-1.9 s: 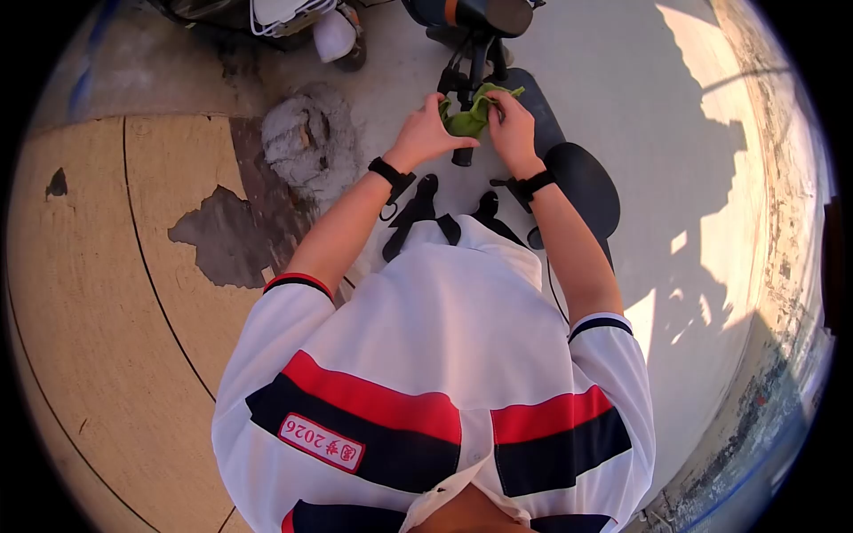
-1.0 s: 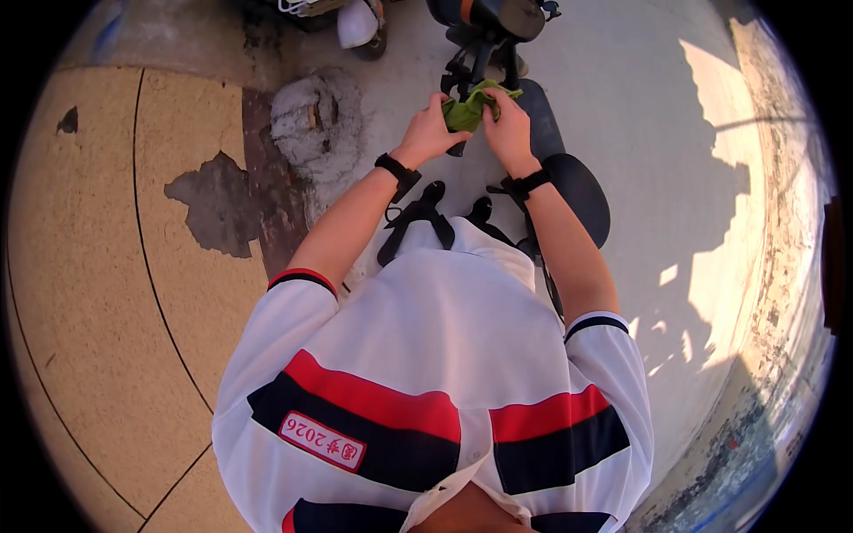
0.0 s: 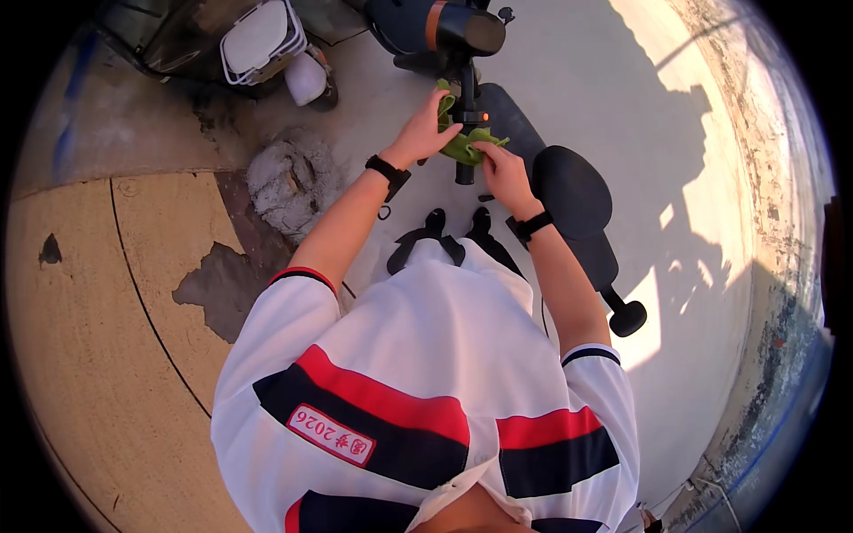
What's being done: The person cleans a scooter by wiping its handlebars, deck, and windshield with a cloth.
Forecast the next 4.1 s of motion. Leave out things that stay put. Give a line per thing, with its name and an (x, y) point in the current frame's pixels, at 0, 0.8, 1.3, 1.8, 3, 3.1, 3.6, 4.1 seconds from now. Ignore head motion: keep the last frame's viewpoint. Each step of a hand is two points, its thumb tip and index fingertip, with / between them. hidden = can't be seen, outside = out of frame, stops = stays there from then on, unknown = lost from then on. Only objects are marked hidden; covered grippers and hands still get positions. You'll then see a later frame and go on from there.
green cleaning cloth: (461, 144) (456, 153) (456, 139) (457, 155) (389, 139) (378, 133) (354, 120) (393, 153)
left hand: (460, 129)/(447, 94) (440, 130)/(447, 104) (437, 141)/(439, 121) (428, 158)/(431, 147) (368, 147)/(367, 147) (357, 146)/(356, 146) (332, 140)/(332, 139) (352, 156)/(353, 159)
right hand: (485, 157)/(476, 145) (475, 157)/(478, 146) (469, 138)/(465, 113) (482, 164)/(478, 148) (408, 142)/(409, 129) (398, 137)/(400, 124) (379, 124)/(379, 109) (451, 113)/(454, 104)

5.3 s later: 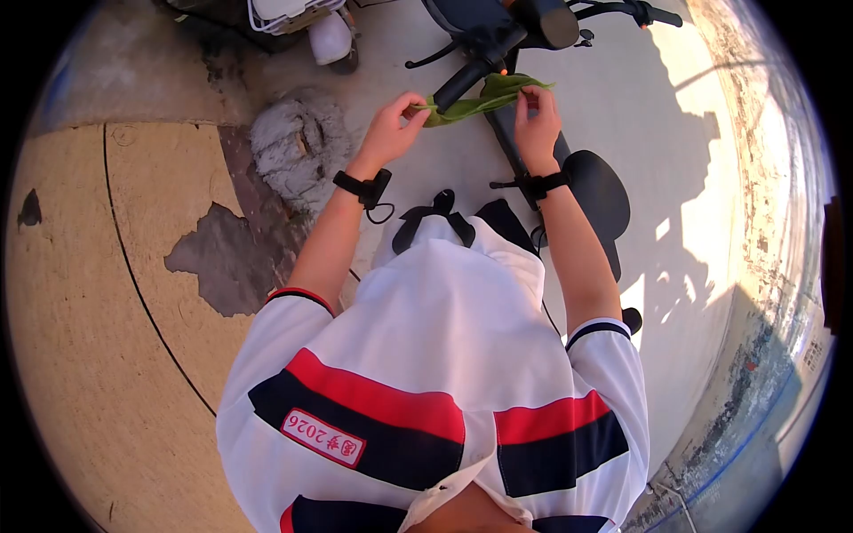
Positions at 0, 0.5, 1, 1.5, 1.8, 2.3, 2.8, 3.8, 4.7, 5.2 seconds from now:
green cleaning cloth: (477, 104) (478, 89) (507, 77) (514, 74) (522, 62) (498, 61) (504, 65) (495, 67) (496, 62) (514, 62)
left hand: (427, 112)/(424, 105) (433, 129)/(430, 125) (480, 91)/(476, 76) (495, 84)/(491, 65) (513, 93)/(509, 71) (509, 83)/(496, 57) (505, 84)/(493, 56) (460, 70)/(453, 63) (494, 72)/(478, 47) (501, 74)/(498, 44)
right hand: (520, 95)/(525, 89) (505, 68)/(494, 50) (524, 37)/(523, 22) (523, 65)/(524, 42) (526, 60)/(524, 28) (519, 60)/(521, 31) (517, 39)/(522, 26) (511, 56)/(501, 45) (499, 34)/(488, 22) (536, 16)/(540, 4)

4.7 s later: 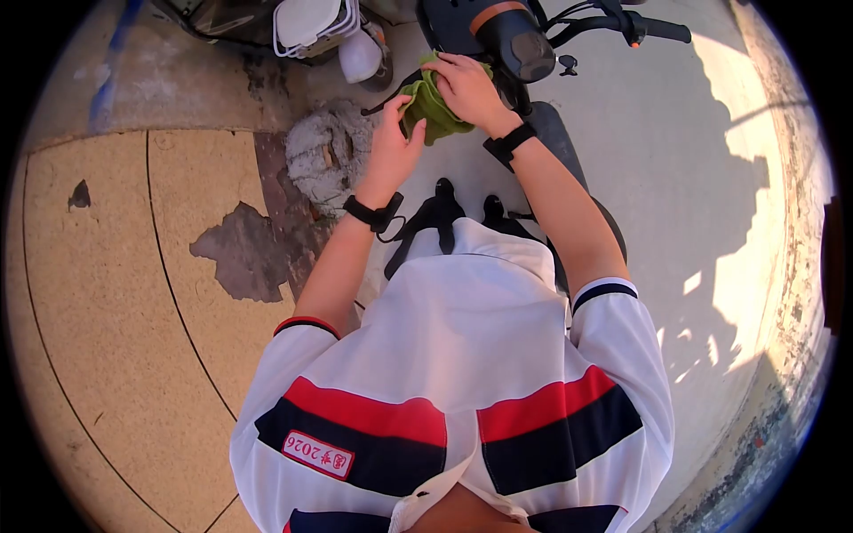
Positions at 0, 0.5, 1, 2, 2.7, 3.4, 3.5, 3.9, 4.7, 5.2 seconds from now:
green cleaning cloth: (431, 109) (454, 105) (439, 104) (481, 109) (469, 101) (473, 100) (471, 99) (466, 105) (467, 103) (476, 102)
left hand: (422, 122)/(405, 97) (434, 122)/(428, 91) stops
right hand: (438, 76)/(427, 64) (489, 48)/(493, 33) (435, 69)/(429, 57) (550, 77)/(552, 74) (520, 57)/(539, 38) (509, 56)/(538, 34) (504, 51)/(534, 29) (491, 87)/(504, 56) (494, 80)/(500, 50) (519, 82)/(539, 51)

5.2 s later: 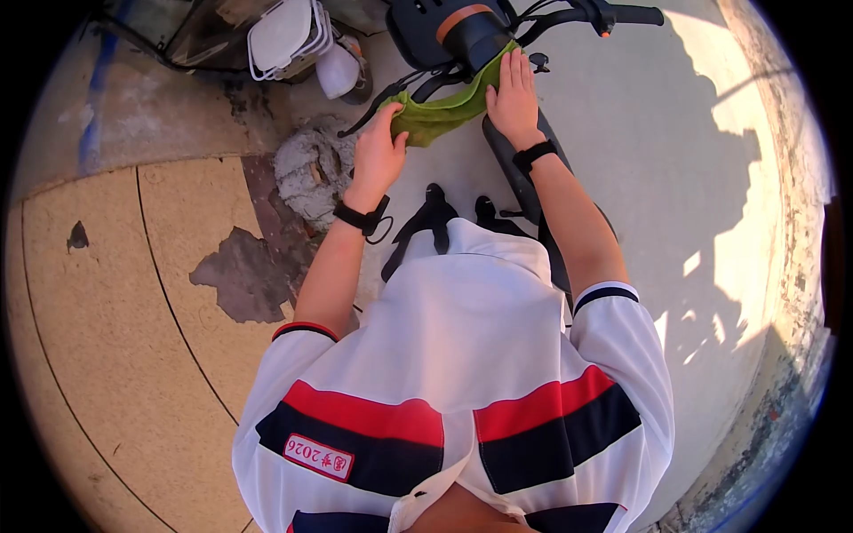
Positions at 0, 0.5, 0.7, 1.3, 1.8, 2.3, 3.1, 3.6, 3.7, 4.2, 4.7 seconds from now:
green cleaning cloth: (448, 113) (433, 114) (431, 115) (392, 155) (378, 177) (403, 160) (392, 166) (400, 150) (401, 150) (396, 149) (405, 145)
left hand: (405, 135)/(399, 107) (403, 138)/(391, 114) (403, 140)/(390, 117) (359, 187)/(359, 178) (342, 195)/(338, 184) (380, 180)/(384, 152) (361, 199)/(361, 185) (379, 191)/(384, 175) (379, 190)/(382, 175) (378, 174)/(368, 151) (378, 169)/(371, 148)
right hand: (491, 86)/(507, 53) (482, 78)/(476, 63) (476, 77)/(472, 67) (418, 98)/(410, 91) (415, 131)/(408, 125) (445, 123)/(441, 118) (428, 105)/(428, 97) (440, 69)/(439, 59) (434, 69)/(432, 60) (397, 104)/(384, 100) (396, 110)/(388, 104)

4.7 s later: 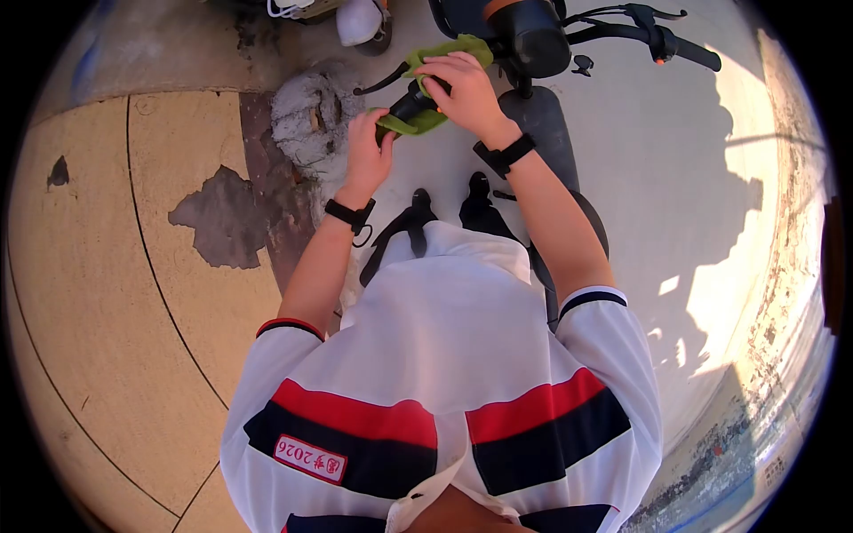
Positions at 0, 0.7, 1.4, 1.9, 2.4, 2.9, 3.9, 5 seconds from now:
green cleaning cloth: (426, 117) (429, 187) (446, 294) (495, 393) (514, 395) (522, 400) (572, 387) (575, 385)
left hand: (390, 135)/(387, 112) (362, 166)/(358, 151) (366, 264)/(364, 257) (452, 382)/(453, 377) (477, 383)/(477, 382) (493, 392)/(494, 386) (548, 392)/(544, 390) (555, 390)/(550, 387)
right hand: (426, 79)/(419, 70) (491, 184)/(496, 177) (507, 305)/(512, 304) (547, 390)/(549, 387) (548, 407)/(550, 403) (563, 412)/(565, 409) (583, 389)/(586, 388) (600, 384)/(599, 378)

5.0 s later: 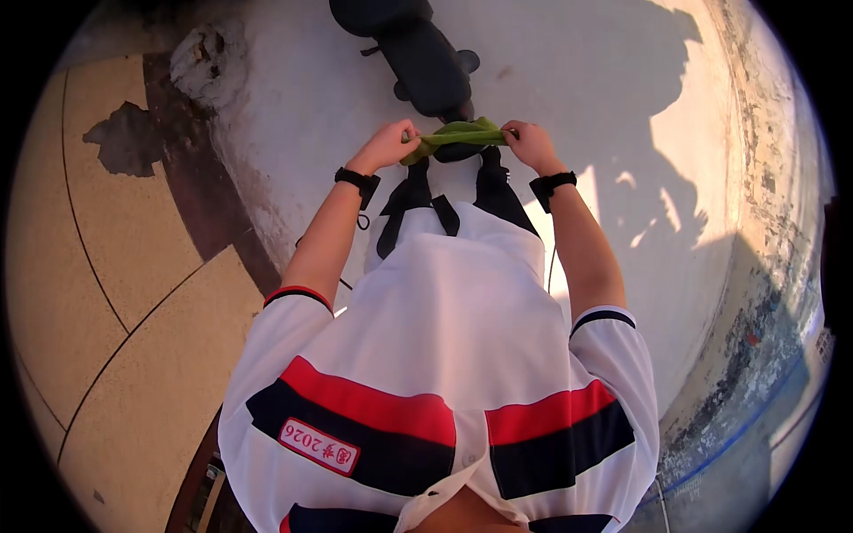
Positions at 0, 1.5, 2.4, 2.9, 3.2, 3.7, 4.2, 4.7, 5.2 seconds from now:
green cleaning cloth: (456, 135) (508, 137) (452, 149) (430, 141) (407, 121) (414, 160) (397, 170) (418, 160) (450, 147)
left hand: (418, 142)/(409, 141) (490, 148)/(488, 142) (412, 160)/(411, 156) (372, 155)/(372, 141) (366, 150)/(365, 141) (376, 180)/(376, 178) (371, 191)/(372, 186) (393, 174)/(394, 170) (428, 156)/(427, 149)
right hand: (506, 132)/(503, 128) (541, 144)/(539, 142) (480, 126)/(478, 123) (465, 113)/(464, 110) (456, 111)/(456, 108) (446, 149)/(445, 133) (435, 158)/(430, 148) (451, 155)/(432, 140) (480, 147)/(461, 134)

